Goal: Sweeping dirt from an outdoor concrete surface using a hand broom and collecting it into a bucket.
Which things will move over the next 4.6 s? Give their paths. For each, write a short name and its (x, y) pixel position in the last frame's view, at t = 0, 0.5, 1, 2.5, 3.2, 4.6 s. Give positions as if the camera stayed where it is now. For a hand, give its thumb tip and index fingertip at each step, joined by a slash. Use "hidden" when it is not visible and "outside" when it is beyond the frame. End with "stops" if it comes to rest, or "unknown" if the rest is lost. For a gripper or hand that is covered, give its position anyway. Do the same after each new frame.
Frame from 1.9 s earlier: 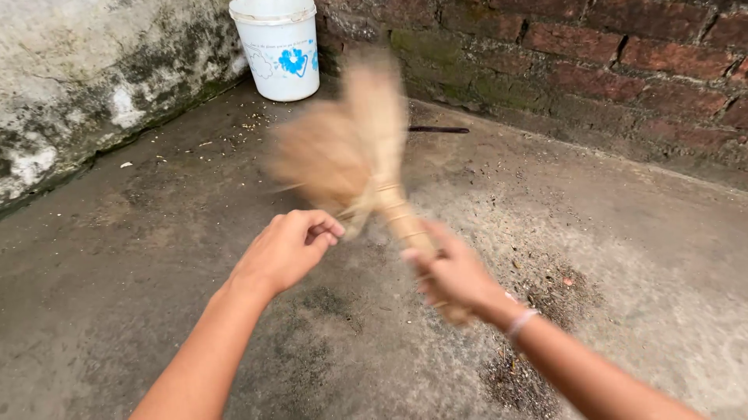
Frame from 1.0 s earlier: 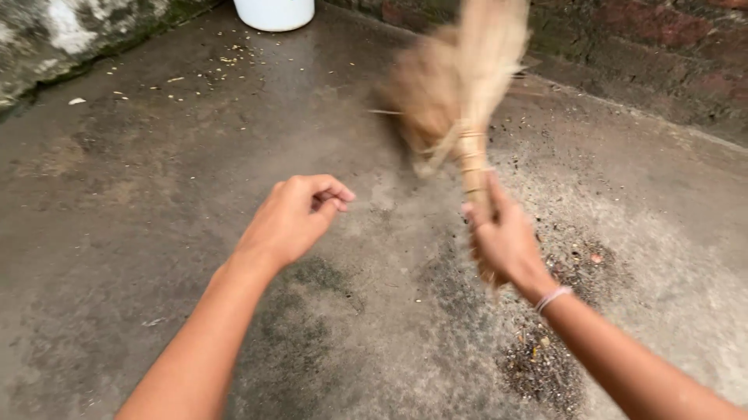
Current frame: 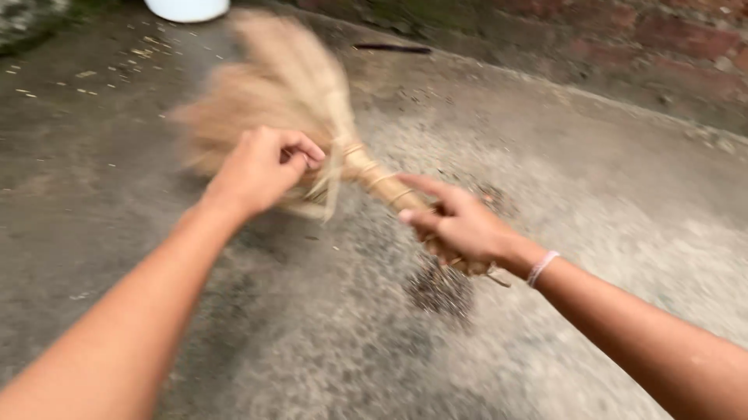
straw hand broom: (321, 146) (417, 192) (409, 189) (557, 175) (587, 227) (584, 256)
left hand: (303, 158)/(317, 155) (312, 199)/(328, 201) (344, 190)/(358, 190) (434, 238)/(447, 240) (430, 249)/(439, 250) (426, 263)/(434, 258)
right hand: (406, 212)/(407, 172) (484, 253)/(479, 222) (509, 264)/(496, 216) (625, 266)/(619, 222) (675, 309)/(663, 268) (708, 334)/(684, 293)

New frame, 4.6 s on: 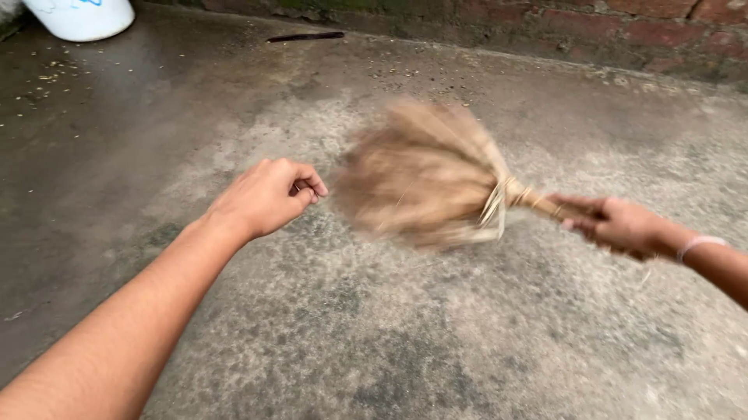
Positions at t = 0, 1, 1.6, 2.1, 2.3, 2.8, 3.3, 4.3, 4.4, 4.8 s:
straw hand broom: (467, 184) (290, 126) (272, 111) (375, 72) (348, 74) (325, 24) (285, 25) (236, 35) (269, 47) (298, 32)
left hand: (306, 195)/(318, 193) (210, 155)/(227, 156) (256, 132)/(264, 131) (251, 91)/(263, 96) (273, 95)/(286, 100) (255, 62)/(269, 68) (189, 52)/(202, 56) (199, 46)/(211, 50) (207, 48)/(216, 50) (219, 49)/(231, 52)
right hand: (556, 226)/(545, 201) (347, 173)/(347, 155) (335, 145)/(336, 147) (381, 121)/(390, 132) (391, 134)/(404, 132) (341, 85)/(360, 76) (280, 72)/(292, 71) (252, 63)/(255, 61) (279, 79)/(284, 78) (279, 72)/(291, 74)

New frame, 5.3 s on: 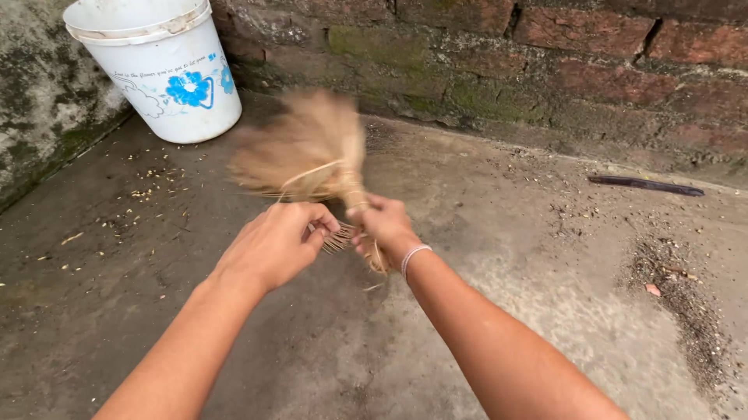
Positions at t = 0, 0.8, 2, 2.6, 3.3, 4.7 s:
straw hand broom: (333, 169) (469, 211) (652, 276) (746, 345) outside outside
left hand: (322, 233)/(333, 229) (384, 249)/(396, 246) (513, 306)/(520, 301) (669, 333)/(671, 327) (657, 358)/(650, 346) (680, 375)/(670, 361)
right hand: (349, 218)/(355, 196) (504, 299)/(514, 260) (738, 377)/(734, 325) outside outside outside

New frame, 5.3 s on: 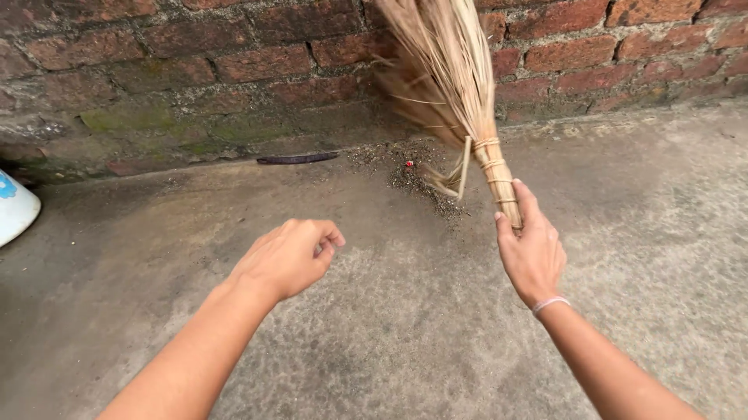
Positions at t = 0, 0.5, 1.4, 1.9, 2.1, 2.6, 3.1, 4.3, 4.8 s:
straw hand broom: (467, 99) (551, 182) (592, 168) (469, 174) (564, 217) (528, 249) (564, 176) hidden hidden
left hand: (322, 250)/(336, 242) (370, 242)/(381, 235) (346, 228)/(358, 221) (374, 237)/(385, 228) (365, 240)/(377, 232) (353, 243)/(364, 235) (354, 229)/(366, 222) (13, 201)/(17, 186) outside
right hand: (501, 215)/(517, 184) (523, 300)/(561, 262) (478, 284)/(534, 245) (440, 291)/(482, 241) (476, 323)/(542, 286) (439, 350)/(499, 300) (498, 273)/(553, 233) (72, 153)/(58, 122) (37, 158)/(24, 133)

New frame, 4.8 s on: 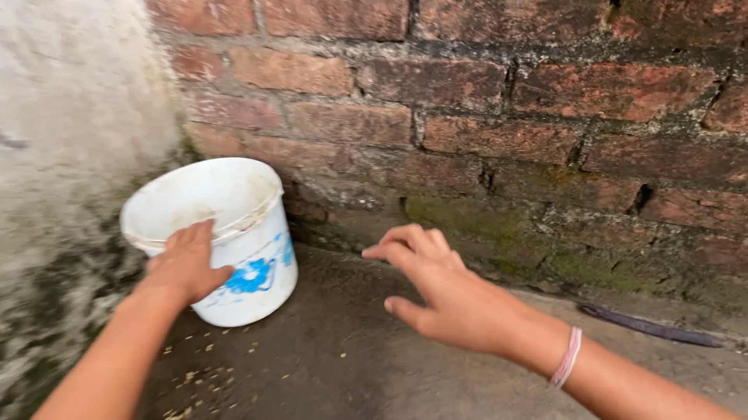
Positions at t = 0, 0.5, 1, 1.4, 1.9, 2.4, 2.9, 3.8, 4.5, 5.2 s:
white bucket with blue flower print: (220, 243) (216, 249) (351, 299) (552, 308) (502, 312) (478, 293) stops
left hand: (231, 272)/(206, 219) (223, 256)/(215, 250) (340, 298)/(351, 277) (616, 360)/(639, 338) (574, 381)/(574, 365) outside outside outside outside outside
right hand: (392, 307)/(369, 252) (430, 296)/(398, 257) (564, 296)/(526, 248) outside outside outside outside outside outside outside

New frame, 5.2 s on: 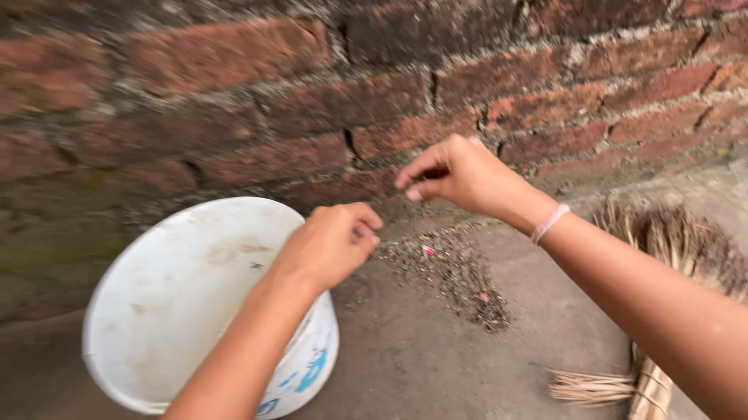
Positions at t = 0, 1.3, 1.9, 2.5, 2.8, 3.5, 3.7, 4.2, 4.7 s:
long dark seed pod: (330, 258) (330, 258) (330, 258) (379, 235) (406, 238) (452, 268) (444, 283) (465, 298) (476, 299)
pile of dirt and grit: (458, 278) (458, 278) (458, 278) (458, 278) (458, 278) (470, 276) (465, 252) stops
left hand: (372, 240)/(378, 226) (412, 237)/(415, 229) (360, 251)/(366, 237) (353, 252)/(358, 242) (376, 252)/(382, 244) (428, 266)/(433, 260) (435, 266)/(441, 257) (436, 271)/(442, 264) (430, 273)/(438, 264)
right hand: (412, 197)/(403, 184) (459, 245)/(449, 236) (363, 277)/(349, 266) (394, 262)/(390, 242) (426, 240)/(423, 235) (463, 278)/(449, 267) (443, 302)/(437, 276) (470, 331)/(448, 297) (490, 286)/(475, 284)

